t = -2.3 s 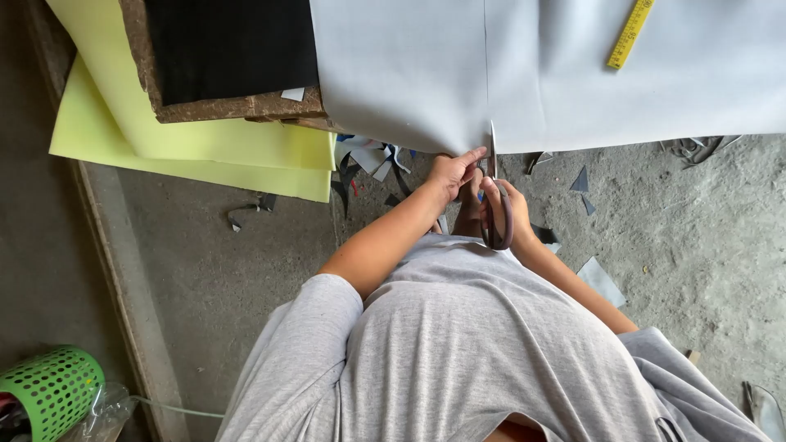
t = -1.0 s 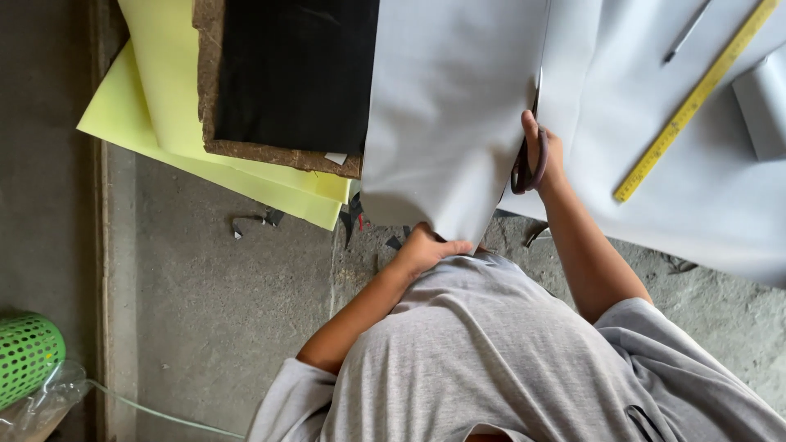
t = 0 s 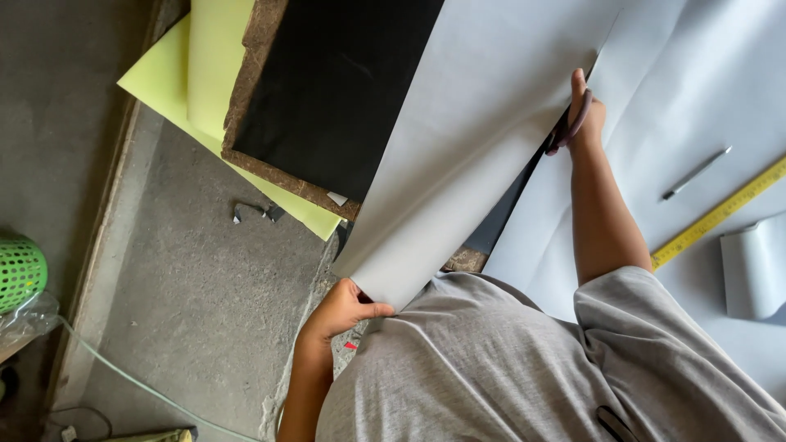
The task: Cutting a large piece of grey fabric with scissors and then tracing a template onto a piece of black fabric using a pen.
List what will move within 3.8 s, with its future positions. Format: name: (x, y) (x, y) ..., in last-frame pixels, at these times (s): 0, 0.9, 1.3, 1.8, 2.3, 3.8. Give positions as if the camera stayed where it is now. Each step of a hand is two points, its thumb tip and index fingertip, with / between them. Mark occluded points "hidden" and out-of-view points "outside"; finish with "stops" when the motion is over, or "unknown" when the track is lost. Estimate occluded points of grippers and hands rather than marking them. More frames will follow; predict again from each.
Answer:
maroon-handled scissors: (575, 113) (617, 38) (683, 9) (668, 8) outside outside
black fabric panel with grey backing: (473, 135) (486, 122) (493, 120) (492, 127) (494, 122) (469, 134)
left hand: (397, 315)/(373, 318) (406, 327)/(400, 303) (417, 333)/(410, 331) (425, 337)/(427, 333) (426, 333)/(424, 330) (416, 342)/(416, 338)
right hand: (580, 66)/(563, 103) outside/(611, 29) outside/(653, 22) outside/(635, 16) outside/(637, 9) outside

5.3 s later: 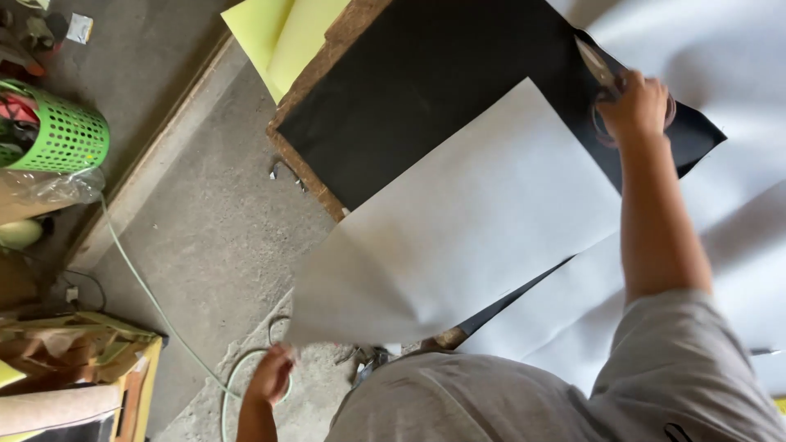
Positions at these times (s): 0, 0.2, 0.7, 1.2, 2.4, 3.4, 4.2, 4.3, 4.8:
black fabric panel with grey backing: (461, 227) (367, 251) outside outside outside outside outside outside outside
left hand: (294, 345)/(297, 337) (153, 341)/(157, 312) outside outside outside outside outside outside outside
right hand: (603, 100)/(621, 76) (572, 174)/(590, 159) (326, 440)/(294, 331) outside outside outside outside outside outside

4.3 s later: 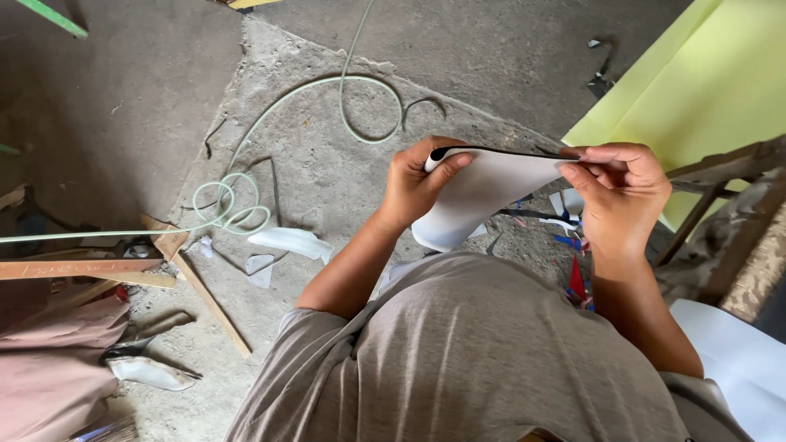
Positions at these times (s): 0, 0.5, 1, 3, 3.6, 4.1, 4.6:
black fabric panel with grey backing: (481, 190) (589, 247) (708, 258) hidden outside outside outside
left hand: (466, 161)/(466, 149) (573, 213)/(573, 204) (667, 193)/(663, 188) unknown
right hand: (561, 166)/(591, 156) (671, 235)/(703, 235) (781, 292)/outside outside outside outside outside

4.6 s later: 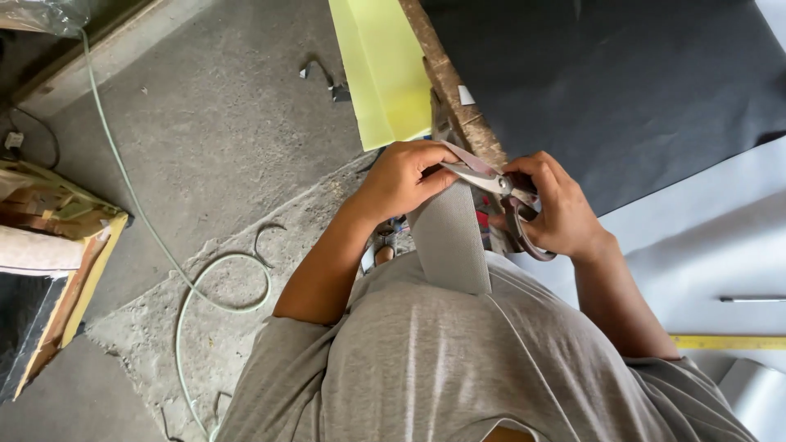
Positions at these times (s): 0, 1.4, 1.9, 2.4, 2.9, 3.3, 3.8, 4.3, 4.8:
maroon-handled scissors: (506, 194) (355, 214) (537, 169) (495, 138) (442, 117) (431, 136) (412, 168) (341, 163) (333, 156)
black fabric panel with grey backing: (450, 233) (343, 215) (311, 129) (333, 104) (429, 226) (399, 210) (331, 206) (297, 238) (275, 240)
left hand: (461, 171)/(461, 168) (309, 166)/(318, 175) (210, 76)/(219, 57) (240, 177)/(240, 126) (301, 289)/(306, 226) (332, 235)/(315, 189) (290, 252)/(287, 212) (253, 267)/(252, 231) (237, 264)/(231, 260)
right hand: (485, 220)/(505, 168) (357, 239)/(328, 206) (524, 178)/(521, 145) (476, 122)/(476, 86) (475, 136)/(475, 116) (445, 186)/(444, 175) (370, 197)/(373, 153) (317, 210)/(301, 171) (298, 199)/(303, 152)

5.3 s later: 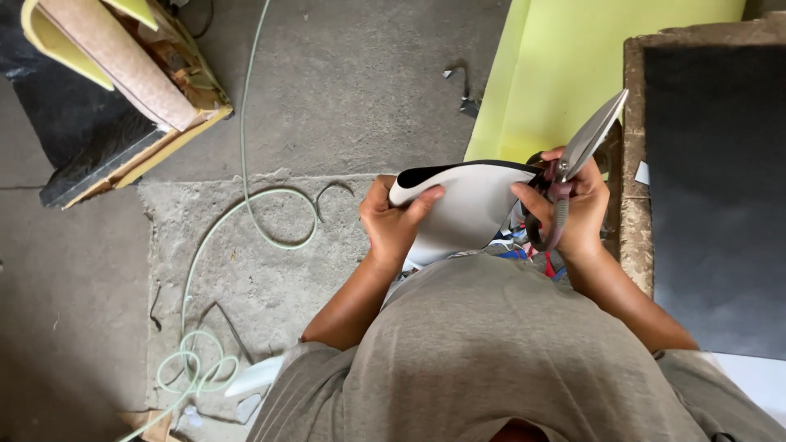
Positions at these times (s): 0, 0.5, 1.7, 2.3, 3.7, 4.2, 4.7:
maroon-handled scissors: (562, 182) (566, 195) (614, 317) (681, 396) outside stops
black fabric panel with grey backing: (464, 206) (468, 193) (603, 204) outside hidden outside outside
left hand: (439, 192)/(407, 193) (438, 181)/(419, 170) (579, 148)/(582, 156) (715, 373)/(709, 364) unknown
right hand: (513, 188)/(548, 157) (519, 189)/(552, 167) (570, 280)/(619, 277) (658, 394)/(730, 389) outside outside outside

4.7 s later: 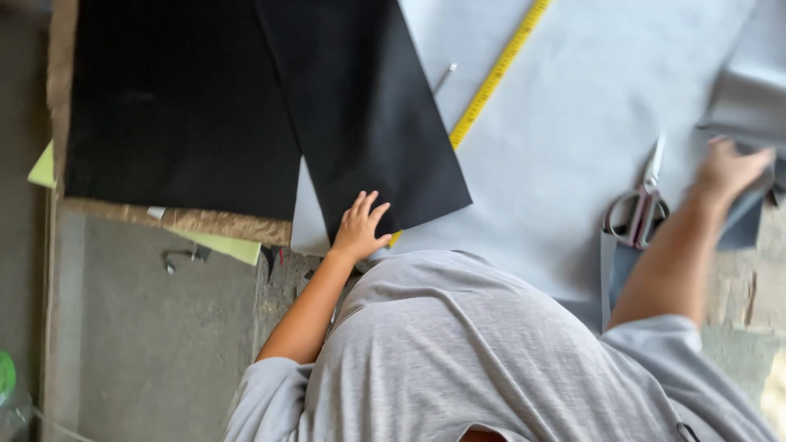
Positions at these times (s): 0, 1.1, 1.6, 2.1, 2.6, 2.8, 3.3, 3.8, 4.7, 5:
black fabric panel with grey backing: (362, 104) (340, 49) (327, 33) outside (475, 7) (466, 86) (472, 159) stops
long yellow ruler: (497, 74) (497, 74) (497, 74) (545, 131) (659, 249) (616, 228) (439, 138) (448, 147) (458, 163) (462, 161)
silver pen: (445, 79) (516, 93) (477, 118) (520, 245) (572, 367) (556, 361) (470, 315) (466, 306) (477, 304) (479, 299)
folded grey fabric strip: (752, 86) (744, 69) (744, 69) (744, 69) (744, 69) (744, 69) (744, 69) hidden hidden hidden
left hand: (390, 236)/(388, 202) (350, 179)/(352, 184) (357, 141)/(357, 147) outside (557, 149)/(574, 132) (486, 252)/(495, 238) (443, 139)/(442, 119) (454, 119)/(454, 81) (458, 115)/(457, 81) (461, 113)/(461, 76)
right hand: (726, 134)/(768, 127) (497, 91)/(505, 97) (441, 129)/(466, 122) (512, 234)/(535, 240) (555, 335)/(562, 355) (534, 330)/(541, 351) (451, 303)/(463, 322) (451, 295)/(461, 309) stops

